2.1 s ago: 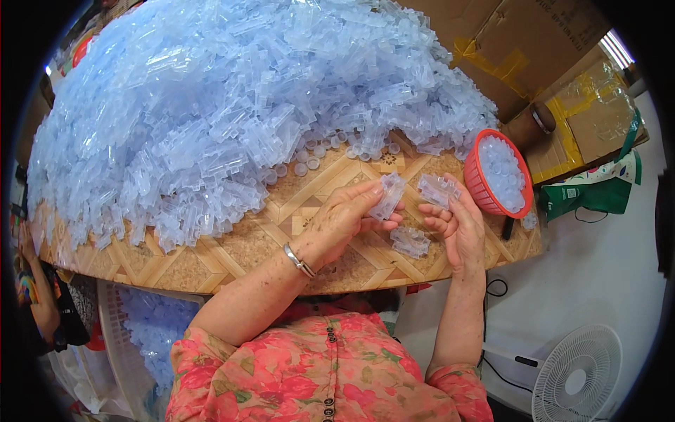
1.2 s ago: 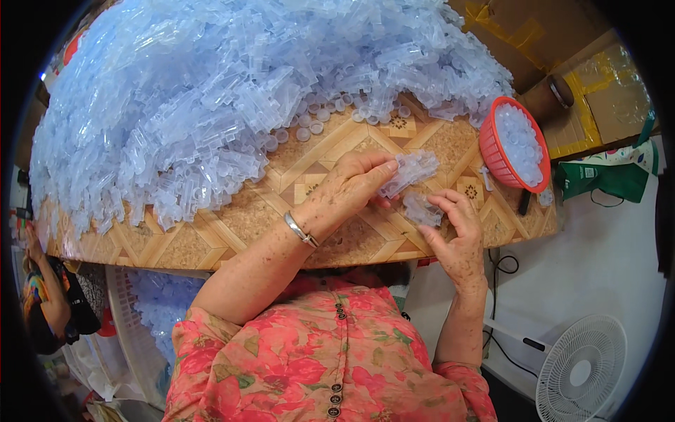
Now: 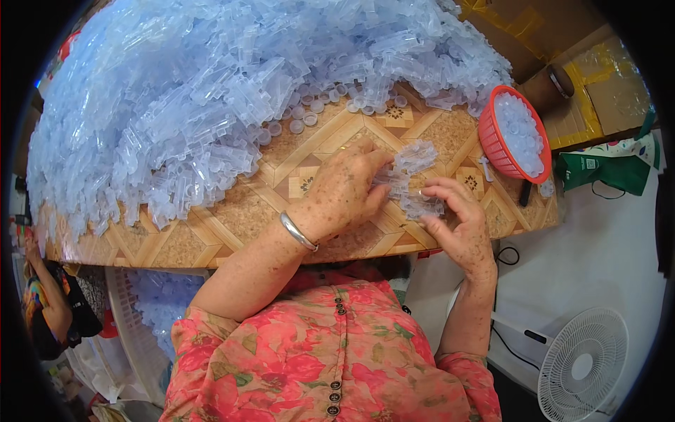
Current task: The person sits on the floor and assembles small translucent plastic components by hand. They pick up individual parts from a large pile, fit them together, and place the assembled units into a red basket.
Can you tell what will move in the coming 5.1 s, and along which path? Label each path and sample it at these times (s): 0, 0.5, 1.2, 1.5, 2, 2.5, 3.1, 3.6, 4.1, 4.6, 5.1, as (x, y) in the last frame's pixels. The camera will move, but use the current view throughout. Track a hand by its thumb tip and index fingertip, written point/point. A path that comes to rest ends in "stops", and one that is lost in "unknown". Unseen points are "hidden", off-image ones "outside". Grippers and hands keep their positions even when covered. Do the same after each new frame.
translucent plastic shell piece: (392, 181) (392, 181) (391, 163) (372, 183) (358, 198) (374, 201) (378, 208) (366, 193) (401, 178) (406, 165) (407, 165)
translucent plastic shell piece: (416, 157) (423, 166) (414, 168) (392, 173) (376, 190) (386, 203) (390, 211) (476, 179) (462, 235) stops
translucent plastic shell piece: (421, 205) (420, 210) (420, 210) (420, 210) (420, 210) (420, 210) (420, 210) (420, 210) (420, 210) (428, 216) (432, 219)
left hand: (382, 185)/(390, 159) (378, 180)/(383, 155) (402, 174)/(404, 145) (356, 153)/(390, 144) (342, 170)/(376, 150) (357, 189)/(390, 154) (363, 199)/(396, 162) (342, 172)/(374, 164) (395, 151)/(401, 148) (413, 225)/(423, 193) (425, 238)/(425, 202)
right hand: (431, 216)/(428, 192) (437, 188)/(440, 173) (409, 206)/(403, 189) (379, 215)/(390, 187) (370, 221)/(393, 179) (368, 230)/(408, 171) (371, 231)/(415, 164) (500, 188)/(469, 161) (485, 244)/(450, 216) (489, 245)/(450, 215) (489, 247)/(451, 214)

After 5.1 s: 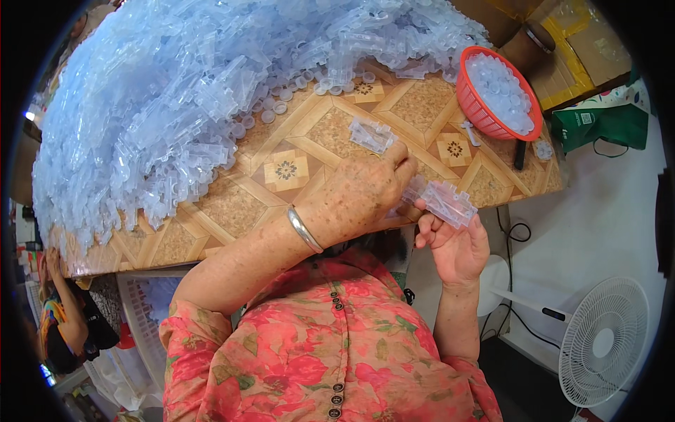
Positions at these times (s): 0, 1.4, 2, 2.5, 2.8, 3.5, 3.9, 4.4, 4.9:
translucent plastic shell piece: (372, 135) (372, 135) (381, 112) (417, 121) stops
translucent plastic shell piece: (448, 204) (414, 164) (374, 144) (405, 149) (420, 142) stops
translucent plastic shell piece: (413, 190) (377, 186) (377, 186) (377, 186) (376, 179) (404, 164) stops
left hand: (409, 211)/(403, 173) (355, 205)/(372, 161) (353, 204)/(368, 165) (353, 199)/(368, 155) (353, 202)/(365, 148) (349, 188)/(354, 145) (348, 183)/(356, 142) (325, 125)/(370, 139) (321, 117)/(363, 129)
right hand: (480, 213)/(436, 183) (426, 187)/(430, 169) (392, 150)/(403, 131) (418, 156)/(430, 137) (376, 190)/(386, 155) (445, 57)/(451, 22) (441, 41)/(434, 27) (359, 149)/(352, 119) (416, 189)/(426, 164)

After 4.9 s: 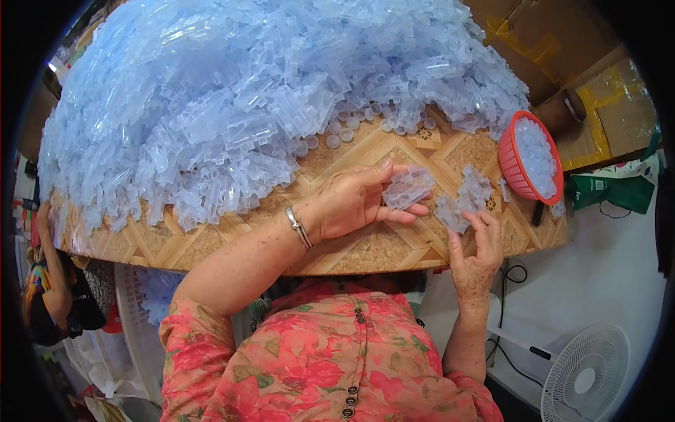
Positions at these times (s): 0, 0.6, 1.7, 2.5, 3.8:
translucent plastic shell piece: (451, 213) (453, 222) (455, 224) (435, 199) (441, 215)
translucent plastic shell piece: (408, 188) (407, 195) (423, 217) (386, 193) (396, 201)
left hand: (391, 156)/(418, 172) (398, 184)/(415, 181) (407, 206)/(429, 194) (366, 184)/(390, 167) (370, 189)/(397, 178)
right hand: (452, 233)/(467, 214) (451, 242)/(464, 227) (434, 247)/(462, 194) (438, 215)/(453, 186) (447, 222)/(448, 191)

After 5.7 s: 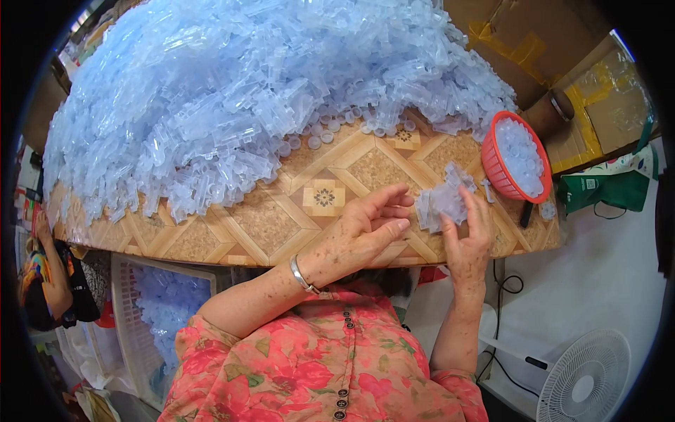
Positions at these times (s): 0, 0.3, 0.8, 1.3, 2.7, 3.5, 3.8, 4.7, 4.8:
translucent plastic shell piece: (449, 200) (447, 179) hidden hidden hidden hidden hidden hidden hidden
translucent plastic shell piece: (428, 211) (428, 211) (428, 211) (428, 211) (428, 211) (428, 211) (428, 211) (422, 200) (408, 188)
translucent plastic shell piece: hidden hidden hidden (378, 123) (393, 196) (396, 239) (406, 235) (389, 180) (394, 179)
left hand: (403, 225)/(408, 187) (395, 199)/(401, 162) (386, 185)/(388, 161) (346, 143)/(373, 141) (385, 179)/(397, 172) (390, 231)/(397, 212) (396, 240)/(404, 223) (388, 188)/(399, 167) (388, 181)/(400, 166)
right hand: (440, 221)/(458, 191) (441, 182)/(455, 147) (364, 49)/(383, 17) (376, 137)/(383, 115) (379, 227)/(409, 172) (393, 258)/(415, 242) (401, 257)/(425, 238) (420, 218)/(430, 198) (400, 216)/(402, 195)

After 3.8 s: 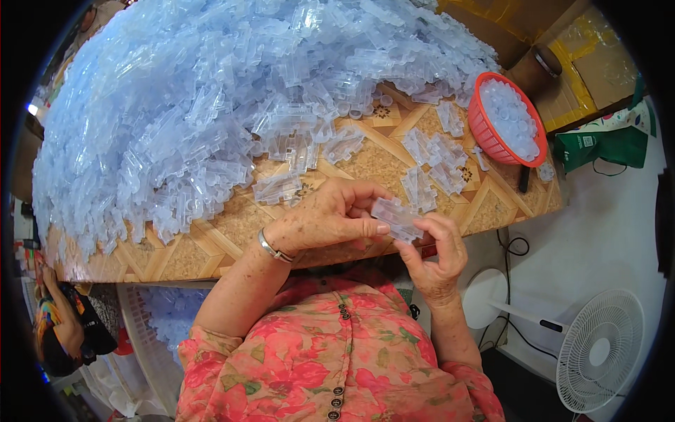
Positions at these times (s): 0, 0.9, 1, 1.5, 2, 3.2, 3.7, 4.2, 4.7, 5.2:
translucent plastic shell piece: (419, 190) (410, 179) (393, 169) (375, 157) (377, 173) (392, 183) (399, 204) stops
translucent plastic shell piece: (398, 219) (372, 163) (377, 161) (365, 156) (370, 171) (387, 181) (396, 202) stops
left hand: (387, 227)/(394, 207) (371, 173)/(381, 147) (370, 165)/(382, 145) (348, 148)/(378, 134) (356, 157)/(382, 137) (391, 214)/(388, 144) (383, 218)/(389, 188) (378, 215)/(380, 187) stops
right hand: (396, 242)/(419, 220) (411, 199)/(418, 177) (389, 200)/(386, 179) (358, 191)/(383, 152) (371, 200)/(379, 160) (369, 202)/(409, 152) (402, 221)/(413, 184) (391, 216)/(399, 191) (394, 109)/(389, 93) (409, 158)/(409, 146)

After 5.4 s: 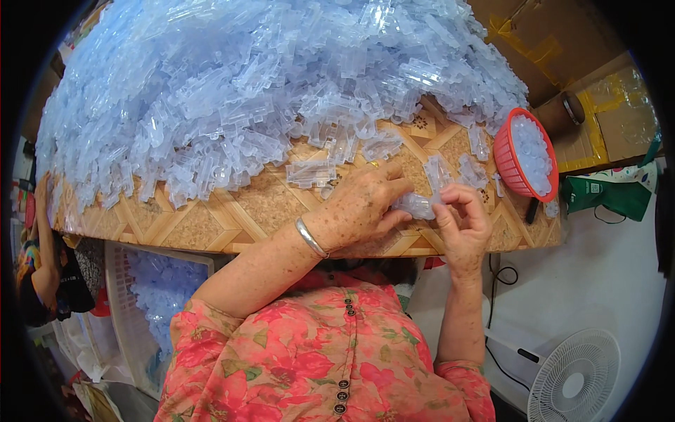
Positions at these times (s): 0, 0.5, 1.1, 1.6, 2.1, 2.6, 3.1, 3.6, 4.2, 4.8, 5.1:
translucent plastic shell piece: (418, 207) (414, 205) (407, 218) (392, 227) (388, 236) (385, 225) hidden hidden hidden hidden hidden
translucent plastic shell piece: (417, 205) (413, 203) (406, 216) (391, 225) (387, 234) (383, 223) hidden hidden hidden hidden hidden
translucent plastic shell piece: (437, 173) (437, 173) (437, 173) (437, 173) (437, 173) (437, 173) (437, 173) (435, 187) (415, 194) (357, 183) (340, 167)
translucent plastic shell piece: (382, 145) (382, 145) (382, 145) (382, 145) (382, 145) (382, 145) (382, 145) (382, 145) (382, 145) (382, 145) (399, 160)
left hand: (401, 217)/(410, 192) (400, 216)/(406, 194) (385, 225)/(395, 201) (396, 230)/(393, 213) (389, 230)/(400, 218) (374, 223)/(384, 209) (146, 275)/(133, 249) (386, 214)/(390, 167) (406, 208)/(409, 160) (366, 196)/(357, 164) (346, 179)/(338, 161)
right hand: (433, 206)/(443, 198) (421, 212)/(425, 194) (420, 214)/(428, 188) (400, 221)/(387, 214) (396, 223)/(384, 224) (394, 223)/(380, 213) (435, 204)/(444, 186) (427, 206)/(436, 198) (425, 213)/(430, 200) (385, 162)/(408, 126) (393, 177)/(414, 137)

